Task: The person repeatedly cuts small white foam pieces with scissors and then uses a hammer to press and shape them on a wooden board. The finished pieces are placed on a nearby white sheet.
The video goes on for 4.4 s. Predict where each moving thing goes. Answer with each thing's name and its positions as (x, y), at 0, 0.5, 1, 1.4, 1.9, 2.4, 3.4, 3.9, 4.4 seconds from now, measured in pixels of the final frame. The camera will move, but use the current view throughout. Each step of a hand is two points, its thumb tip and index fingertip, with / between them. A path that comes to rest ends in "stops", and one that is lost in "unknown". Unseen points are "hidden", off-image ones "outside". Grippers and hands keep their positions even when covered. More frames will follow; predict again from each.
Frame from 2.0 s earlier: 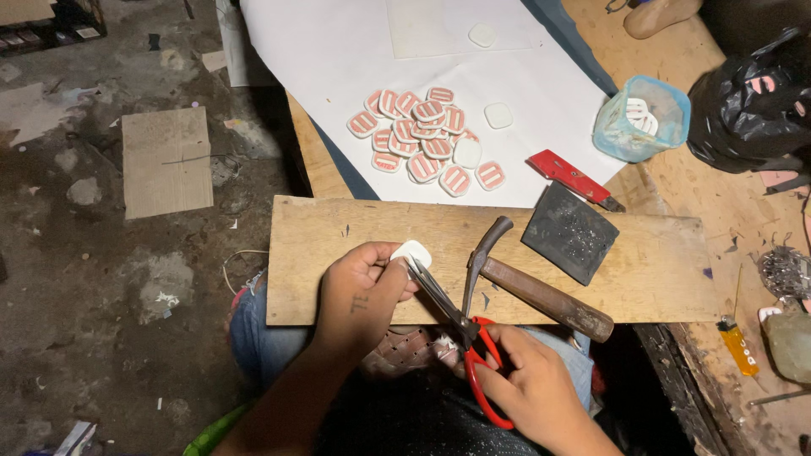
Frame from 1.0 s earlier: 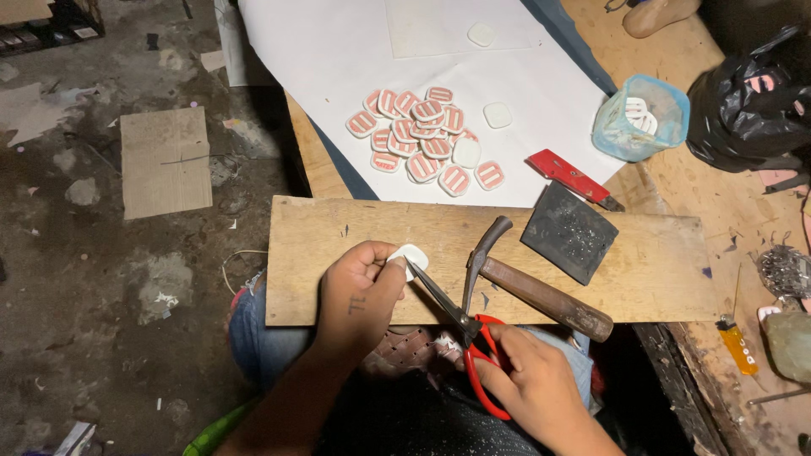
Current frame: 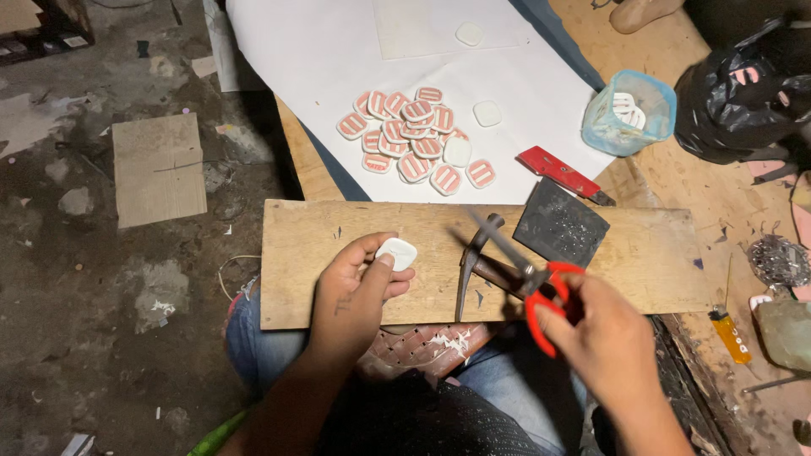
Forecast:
red-handled scissors: (532, 280) (570, 221) stops
wooden-handled hammer: (507, 279) (507, 279) (511, 279) (522, 338) (481, 351) (504, 347) (517, 314) (481, 351) (503, 356)
white and pink foam piece: (397, 255) (425, 267) (419, 259) (427, 264) (440, 276) (444, 300) (451, 301) (440, 279) (450, 309)
left hand: (387, 260)/(395, 243) (412, 277)/(417, 255) (402, 271)/(405, 247) (412, 273)/(415, 257) (423, 292)/(429, 280) (425, 299)/(431, 293) (435, 307)/(446, 292) (432, 297)/(432, 287) (431, 309)/(435, 306)
right hand: (539, 315)/(564, 287) (540, 274)/(544, 252) (500, 293)/(513, 263) (503, 354)/(495, 302) (467, 345)/(448, 316) (459, 347)/(475, 335) (468, 309)/(475, 289) (441, 348)/(450, 328) (452, 348)/(476, 343)

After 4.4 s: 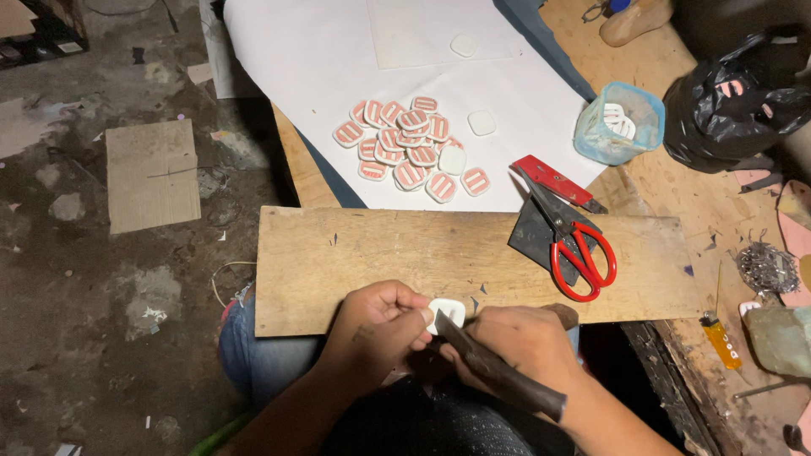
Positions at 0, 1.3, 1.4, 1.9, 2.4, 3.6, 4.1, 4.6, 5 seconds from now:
wooden-handled hammer: (498, 362) (473, 258) (472, 261) (465, 278) (473, 290) (501, 264) (495, 324) (481, 338) (494, 326)
white and pink foam piece: (445, 315) (420, 265) (420, 265) (421, 265) (427, 269) (430, 267) (423, 267) (430, 277) (427, 276)
left hand: (426, 315)/(430, 313) (405, 284)/(411, 278) (405, 283)/(408, 278) (404, 285)/(407, 276) (413, 294)/(420, 271) (425, 291)/(422, 268) (406, 273)/(413, 254) (415, 282)/(421, 265) (413, 280)/(418, 264)
right hand: (447, 355)/(471, 350) (454, 285)/(458, 262) (455, 283)/(456, 247) (453, 297)/(453, 261) (455, 302)/(458, 263) (493, 292)/(487, 254) (477, 329)/(484, 292) (460, 339)/(456, 294) (466, 327)/(469, 290)

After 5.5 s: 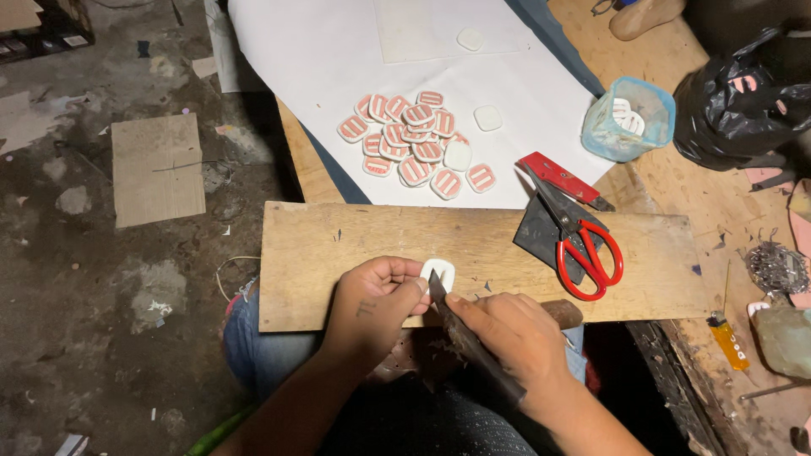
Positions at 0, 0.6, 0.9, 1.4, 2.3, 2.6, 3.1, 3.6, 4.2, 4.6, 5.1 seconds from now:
wooden-handled hammer: (476, 345) (494, 326) (495, 325) (481, 352) (479, 348) (485, 354) (501, 277) (477, 306) (481, 306) (468, 285) (457, 295)
white and pink foam piece: (437, 276) (428, 295) (426, 293) (429, 302) (435, 299) (429, 283) (426, 286) (427, 284) (428, 283) stops
left hand: (423, 283)/(429, 274) (418, 294)/(423, 276) (416, 290)/(423, 277) (425, 303)/(439, 298) (424, 303)/(435, 292) (415, 287)/(418, 278) (408, 308)/(416, 295) (416, 306)/(417, 298) (417, 307)/(420, 293) (419, 307)/(420, 298) (419, 310)/(417, 306)
right hand: (465, 342)/(453, 296) (460, 334)/(464, 296) (463, 335)/(463, 301) (461, 346)/(455, 303) (456, 344)/(454, 303) (458, 354)/(461, 328) (481, 302)/(487, 269) (479, 325)/(460, 284) (475, 325)/(467, 284) (452, 304)/(456, 269) (446, 310)/(437, 272)

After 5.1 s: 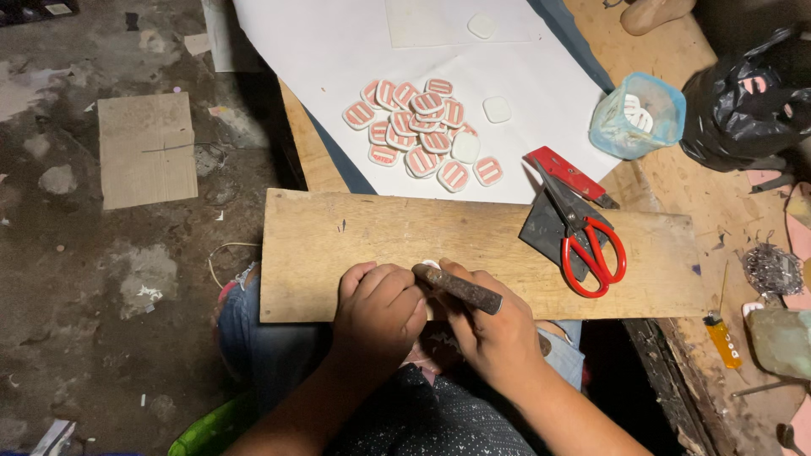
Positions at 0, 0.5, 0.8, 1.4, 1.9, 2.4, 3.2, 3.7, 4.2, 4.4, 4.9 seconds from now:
red-handled scissors: (574, 223) (574, 223) (574, 223) (574, 223) (574, 223) (574, 223) (566, 222) (562, 256) (476, 322) stops
wooden-handled hammer: (460, 289) (477, 280) (516, 277) stops
white and pink foam piece: (430, 270) (428, 275) (415, 258) (507, 221) hidden hidden hidden hidden hidden hidden hidden
white and pink foam piece: (488, 170) (488, 170) (488, 170) (488, 170) (488, 170) (488, 176) (436, 267) (424, 247) stops
left hand: (420, 303)/(418, 299) (431, 299)/(422, 289) (396, 260)/(401, 261) (424, 240)/(422, 232) (419, 233)/(405, 235) (431, 231)/(418, 232) (417, 267)/(414, 234) (404, 245)/(400, 233) (399, 241)/(401, 226) (394, 236)/(400, 225) (398, 239)/(409, 227)
right hand: (447, 304)/(441, 266) (469, 288)/(463, 246) (482, 278)/(473, 243) (523, 228)/(524, 214) (613, 129)/(612, 125) (492, 178)/(488, 157) (565, 258)/(588, 231) (541, 304)/(556, 265) (476, 344)/(455, 332) (486, 340)/(458, 340) (473, 346)/(461, 340)

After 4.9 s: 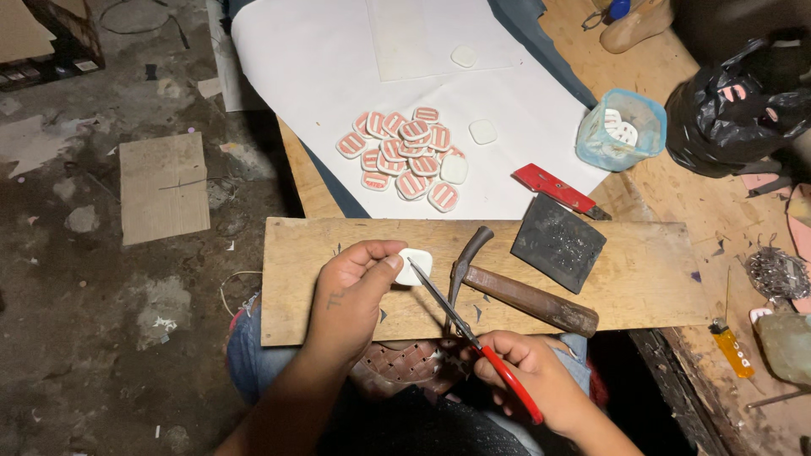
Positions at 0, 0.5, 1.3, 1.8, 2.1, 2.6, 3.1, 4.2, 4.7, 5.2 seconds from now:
white and pink foam piece: (413, 266) (405, 253) (413, 266) (416, 264) (411, 259) (409, 264) (412, 275) (392, 263) (411, 263) (414, 263)
left hand: (395, 260)/(406, 247) (400, 267)/(401, 237) (392, 258)/(409, 273) (397, 256)/(415, 269) (391, 260)/(402, 243) (400, 272)/(405, 258) (399, 276)/(407, 267) (385, 274)/(396, 246) (393, 263)/(404, 263) (399, 266)/(408, 265)
right hand: (478, 365)/(467, 358) (485, 368)/(468, 366) (479, 369)/(466, 368) (483, 367)/(479, 372) (482, 378)/(485, 361) (491, 377)/(489, 352) (486, 378)/(488, 354) (497, 370)/(507, 340) (480, 377)/(458, 368) (486, 369)/(467, 370)

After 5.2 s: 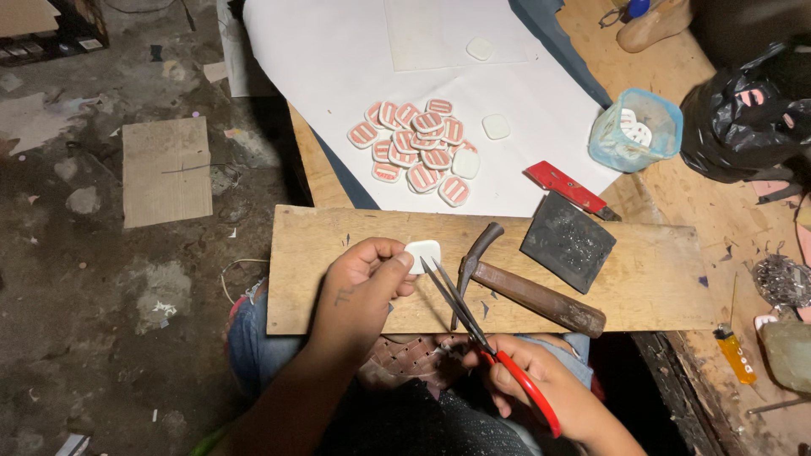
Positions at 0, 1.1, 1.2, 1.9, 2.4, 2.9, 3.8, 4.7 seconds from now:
red-handled scissors: (479, 338) (466, 338) (465, 337) (470, 345) (474, 352) (467, 344) stops
left hand: (406, 260)/(414, 258) (403, 261)/(416, 261) (403, 261)/(417, 261) (403, 262)/(418, 269) (401, 267)/(399, 242) (402, 274)/(408, 256) (403, 266)/(407, 258) (398, 261)/(408, 251)
right hand: (488, 365)/(468, 365) (475, 366)/(458, 359) (474, 364)/(458, 362) (479, 375)/(468, 374) (475, 385)/(470, 374) (468, 386)/(467, 366) (475, 371)/(467, 352) (470, 382)/(463, 362)

